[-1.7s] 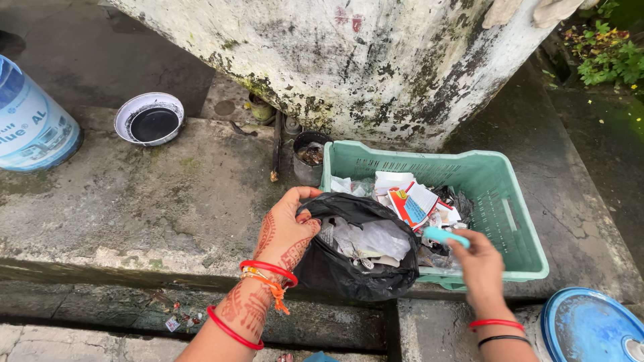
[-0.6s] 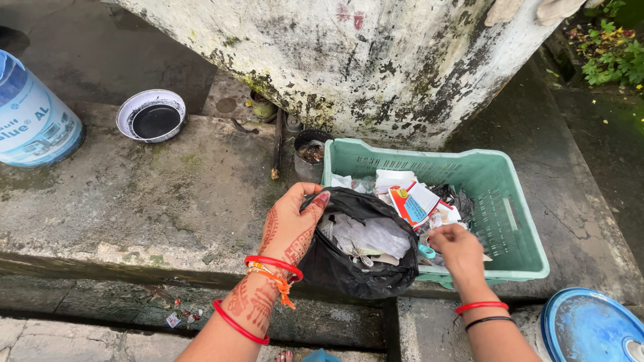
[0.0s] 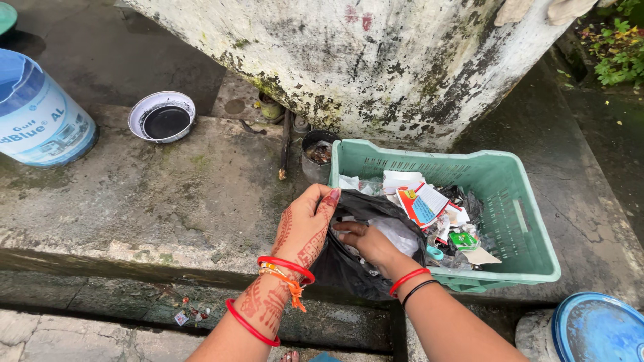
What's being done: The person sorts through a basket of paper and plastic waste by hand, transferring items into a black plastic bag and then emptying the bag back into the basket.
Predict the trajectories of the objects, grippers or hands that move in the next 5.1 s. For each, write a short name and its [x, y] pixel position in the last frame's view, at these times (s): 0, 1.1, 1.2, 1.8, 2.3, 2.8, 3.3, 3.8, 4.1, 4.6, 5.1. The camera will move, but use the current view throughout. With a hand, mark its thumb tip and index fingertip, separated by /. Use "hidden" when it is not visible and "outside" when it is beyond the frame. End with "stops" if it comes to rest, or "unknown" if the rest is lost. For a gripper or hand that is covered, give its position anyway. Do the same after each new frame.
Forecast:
black plastic bag: [364, 251] [365, 248] [365, 248] [364, 248] [362, 245] [359, 241] [355, 241] [358, 242] [365, 241] stops
large yellow and red food packet: hidden hidden hidden hidden hidden hidden hidden [381, 227] [403, 232] [510, 201] [440, 210]
left hand: [337, 192]/[335, 201] [331, 191]/[328, 200] [330, 190]/[327, 200] [332, 192]/[328, 197] [342, 185]/[340, 186] [349, 179]/[347, 181] [345, 177]/[342, 178] [340, 174]/[338, 177] [335, 173]/[332, 176] [333, 182]/[329, 186] [332, 184]/[329, 187]
right hand: [339, 238]/[333, 229] [452, 235]/[450, 226] [451, 237]/[449, 229] [425, 221]/[424, 220] [329, 221]/[337, 203] [329, 196]/[319, 203] [333, 207]/[330, 206] [387, 237]/[386, 228] [430, 226]/[434, 220] [520, 228]/[519, 224] [457, 237]/[450, 237]

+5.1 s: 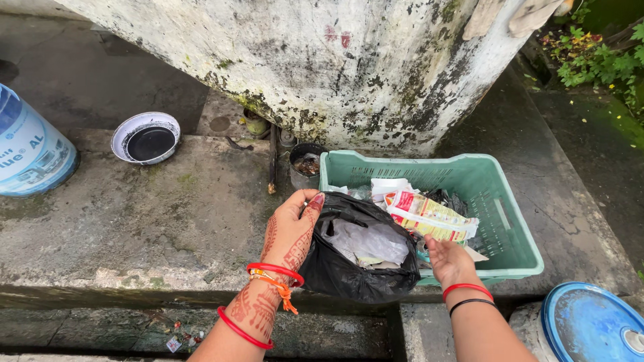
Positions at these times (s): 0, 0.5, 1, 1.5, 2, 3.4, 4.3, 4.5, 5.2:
translucent white plastic bag: [370, 242] [370, 242] [370, 242] [360, 236] [353, 235] [431, 187] [413, 212] stops
left hand: [321, 197]/[319, 201] [328, 201]/[325, 202] [330, 208]/[329, 208] [324, 208]/[323, 206] [319, 205]/[319, 205] [315, 200]/[316, 201] [315, 204]/[316, 205] stops
right hand: [447, 240]/[440, 240] [427, 241]/[425, 248] [370, 283]/[363, 251] [369, 265]/[367, 257] [375, 261]/[372, 240] [449, 214]/[454, 192] [431, 229]/[440, 201] [414, 249]/[414, 220] [416, 245]/[417, 217]

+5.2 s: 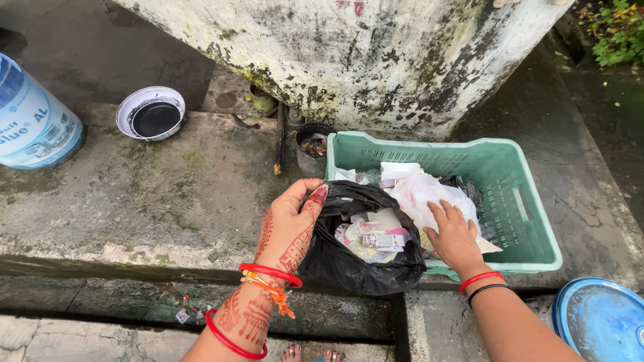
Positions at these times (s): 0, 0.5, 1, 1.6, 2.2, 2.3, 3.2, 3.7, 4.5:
dark grey and beige card: hidden hidden [325, 267] [323, 262] [411, 230] [419, 226] [443, 212] [444, 214] [445, 204]
right hand: [427, 231]/[430, 203] [370, 289]/[347, 268] [365, 311]/[351, 305] [357, 295]/[337, 270] [430, 243]/[426, 237] [438, 238]/[436, 231] [460, 219]/[464, 214] [445, 227]/[450, 217] [425, 222]/[427, 213]

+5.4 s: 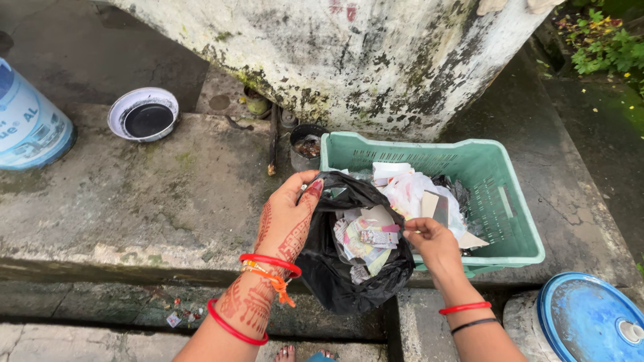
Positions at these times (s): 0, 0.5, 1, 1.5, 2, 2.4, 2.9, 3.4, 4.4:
crumpled clear wrapper: [359, 274] [359, 274] [359, 274] [358, 274] [361, 273] [357, 279] [396, 221] [407, 191] [407, 191]
right hand: [405, 234]/[405, 227] [395, 266]/[389, 257] [393, 302]/[380, 293] [374, 285]/[360, 286] [377, 288]/[364, 279] [378, 283]/[357, 278] [412, 234]/[410, 224] [424, 212]/[433, 199] [378, 251]/[372, 227]

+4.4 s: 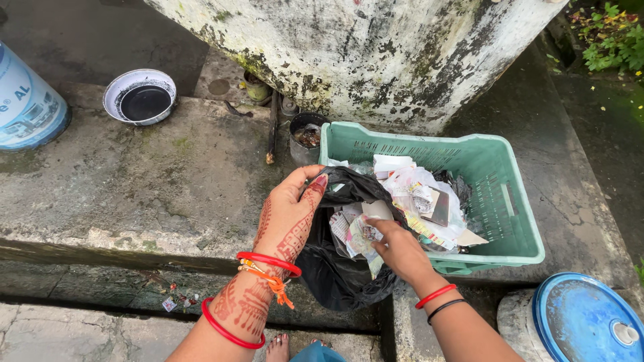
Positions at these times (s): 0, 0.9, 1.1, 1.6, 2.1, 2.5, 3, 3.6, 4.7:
silver pill blister strip: [372, 232] [401, 212] [440, 194] [421, 208] [421, 208] [421, 208] [421, 208] [421, 208] hidden
small yellow and white wrapper: [364, 240] [364, 240] [364, 240] [364, 240] [364, 240] [370, 240] [371, 255] [427, 176] [409, 194]
right hand: [374, 245]/[369, 221] [420, 216]/[414, 206] [445, 205]/[442, 193] [428, 224]/[430, 199] [415, 221]/[411, 205] [387, 244]/[382, 214] [387, 246]/[385, 238] [454, 191]/[449, 175] [437, 205]/[435, 188]

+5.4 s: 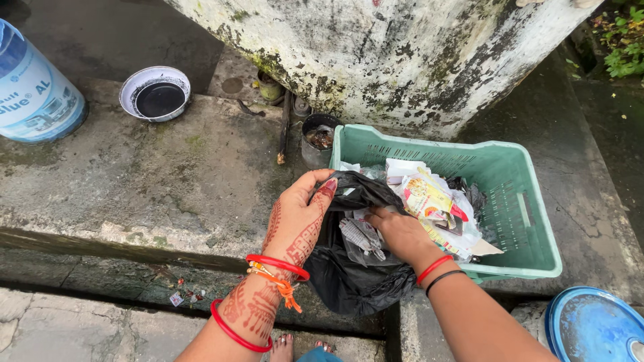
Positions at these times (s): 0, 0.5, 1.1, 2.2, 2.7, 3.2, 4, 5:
beige cardboard piece: [384, 214] [383, 215] [390, 216] [437, 198] stops
small silver foil scrap: hidden hidden [378, 247] [378, 247] [378, 247] [378, 247] [378, 247] [464, 210]
right hand: [387, 230]/[367, 218] [385, 226]/[370, 216] [397, 218]/[392, 211] [450, 227]/[448, 217] [450, 226]/[453, 218] [428, 219]/[432, 213] [395, 251]/[389, 243] [467, 229]/[464, 214]

